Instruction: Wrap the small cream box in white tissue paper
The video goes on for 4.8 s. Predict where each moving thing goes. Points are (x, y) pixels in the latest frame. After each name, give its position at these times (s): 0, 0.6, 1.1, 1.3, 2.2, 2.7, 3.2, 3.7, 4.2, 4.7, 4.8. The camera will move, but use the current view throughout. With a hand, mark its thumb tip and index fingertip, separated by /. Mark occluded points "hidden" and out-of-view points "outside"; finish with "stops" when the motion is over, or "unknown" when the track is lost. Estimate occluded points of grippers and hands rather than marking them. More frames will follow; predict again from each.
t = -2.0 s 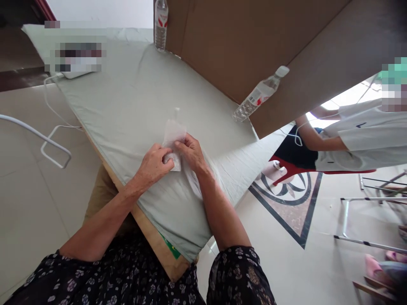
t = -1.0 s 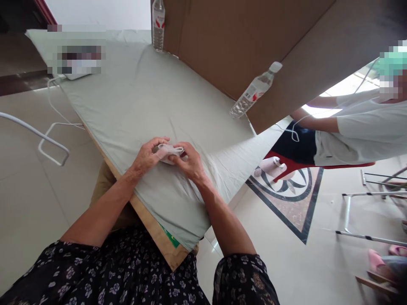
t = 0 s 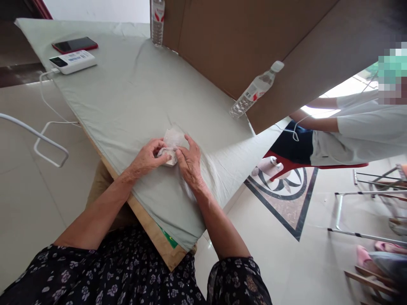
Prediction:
white tissue paper: (173, 145) (173, 146) (170, 149) (170, 153) (168, 150) (168, 153) (167, 153) (166, 154) (163, 153) (159, 153) (160, 154)
small cream box: (169, 157) (170, 157) (169, 156) (168, 157) (167, 159) (166, 160) (167, 159) (167, 158) (163, 155) (159, 154) (160, 154)
left hand: (170, 156)/(168, 150) (169, 157)/(170, 151) (171, 157)/(170, 152) (171, 156)/(170, 147) (168, 152)/(165, 136) (167, 152)/(164, 136) (167, 153)/(163, 135) (167, 151)/(165, 135) (160, 142)/(159, 131) stops
right hand: (175, 151)/(171, 150) (181, 144)/(181, 141) (173, 145)/(174, 147) (171, 151)/(170, 149) (167, 158)/(177, 137) (166, 156)/(176, 139) (173, 142)/(173, 139) (169, 140)/(171, 141) (165, 145)/(162, 147) (162, 157)/(158, 151) (162, 157)/(157, 151)

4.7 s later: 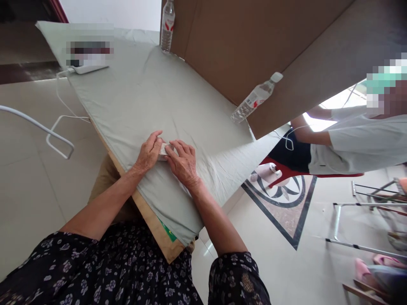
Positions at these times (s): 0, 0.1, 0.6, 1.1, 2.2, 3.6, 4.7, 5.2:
white tissue paper: (163, 152) (164, 152) (169, 152) (164, 151) (166, 149) (167, 149) (170, 143) (176, 141)
left hand: (162, 140)/(164, 133) (164, 143)/(165, 134) (163, 144)/(164, 133) (157, 140)/(158, 130) (160, 143)/(159, 133) (165, 149)/(163, 136) (166, 144)/(168, 134) (164, 141)/(161, 136)
right hand: (166, 156)/(162, 150) (166, 155)/(162, 149) (164, 159)/(167, 144) (166, 157)/(164, 152) (166, 156)/(166, 149) (171, 143)/(170, 147) (183, 115)/(185, 121) (192, 135)/(189, 138)

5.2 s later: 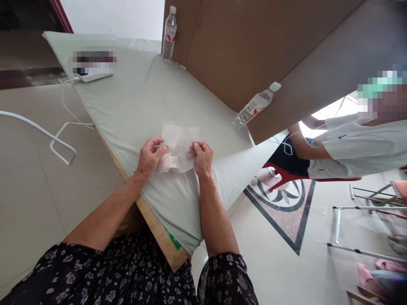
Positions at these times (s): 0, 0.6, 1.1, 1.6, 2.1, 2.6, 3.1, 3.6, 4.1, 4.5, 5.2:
small cream box: (170, 162) (170, 162) (170, 162) (170, 162) (213, 154) (215, 159) (215, 158) (178, 150) (173, 151) (174, 155) (174, 155)
left hand: (167, 148)/(164, 143) (148, 143)/(147, 146) (158, 152)/(155, 134) (163, 169)/(165, 153) (169, 169)/(170, 145) (167, 172)/(167, 146) (159, 161)/(161, 151) (161, 166)/(163, 157) (161, 165)/(162, 156) (161, 164)/(162, 156) (172, 149)/(166, 150)
right hand: (194, 142)/(192, 145) (200, 142)/(200, 142) (184, 151)/(188, 143) (181, 169)/(179, 162) (208, 157)/(213, 149) (171, 163)/(177, 151) (211, 159)/(220, 150) (173, 155)/(177, 146) (171, 158)/(174, 143) (177, 180)/(173, 176) (181, 148)/(183, 151)

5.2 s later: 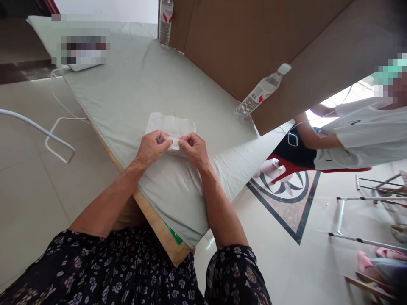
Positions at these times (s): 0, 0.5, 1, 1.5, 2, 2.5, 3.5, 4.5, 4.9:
white tissue paper: (172, 134) (174, 135) (175, 136) (174, 136) (169, 136) (171, 135) (181, 141) (176, 136) (174, 135)
small cream box: (174, 145) (174, 145) (174, 145) hidden hidden hidden (180, 154) hidden hidden
left hand: (170, 141)/(165, 143) (170, 143)/(164, 145) (170, 142)/(164, 144) (168, 142)/(163, 142) (150, 143)/(144, 135) (154, 143)/(153, 141) (171, 149)/(171, 145) (175, 150)/(174, 151) (174, 148)/(174, 138)
right hand: (180, 140)/(182, 143) (179, 143)/(181, 146) (179, 143)/(181, 147) (173, 152)/(169, 153) (169, 152)/(165, 149) (170, 151)/(166, 149) (193, 151)/(202, 146) (179, 141)/(185, 131) (179, 153)/(172, 134)

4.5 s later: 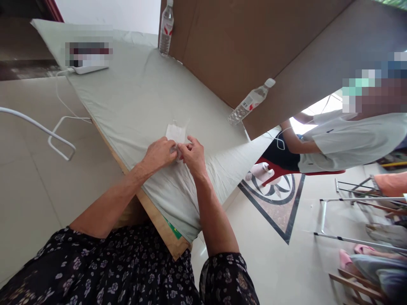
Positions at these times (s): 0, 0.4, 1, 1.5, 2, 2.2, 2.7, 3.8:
white tissue paper: (176, 137) (175, 137) (174, 139) (175, 137) (178, 138) (176, 139) (175, 151) (175, 150)
left hand: (174, 151)/(174, 152) (174, 149)/(174, 140) (172, 151)/(177, 137) (171, 151)/(176, 146) (171, 151)/(174, 146) (171, 151)/(168, 139) (178, 152)/(170, 146) (176, 153)/(174, 138)
right hand: (179, 143)/(184, 134) (178, 154)/(172, 136) (176, 137)/(180, 135) (176, 136)/(180, 140) (177, 138)/(177, 138) (175, 139)/(174, 138) (177, 150)/(173, 148) (173, 161)/(179, 145)

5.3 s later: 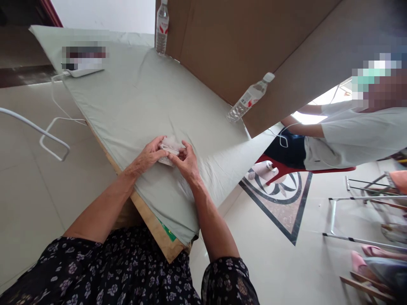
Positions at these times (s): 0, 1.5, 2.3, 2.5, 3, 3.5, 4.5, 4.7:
left hand: (169, 152)/(170, 138) (164, 142)/(164, 132) (162, 145)/(162, 133) (162, 145)/(162, 133) (161, 146)/(162, 133) (156, 141)/(155, 131) (158, 147)/(159, 135) (158, 147)/(160, 135)
right hand: (166, 154)/(179, 139) (169, 151)/(167, 148) (169, 156)/(164, 149) (169, 156)/(163, 149) (167, 158)/(163, 149) (172, 155)/(175, 145) (172, 150)/(169, 147) (169, 149)/(166, 149)

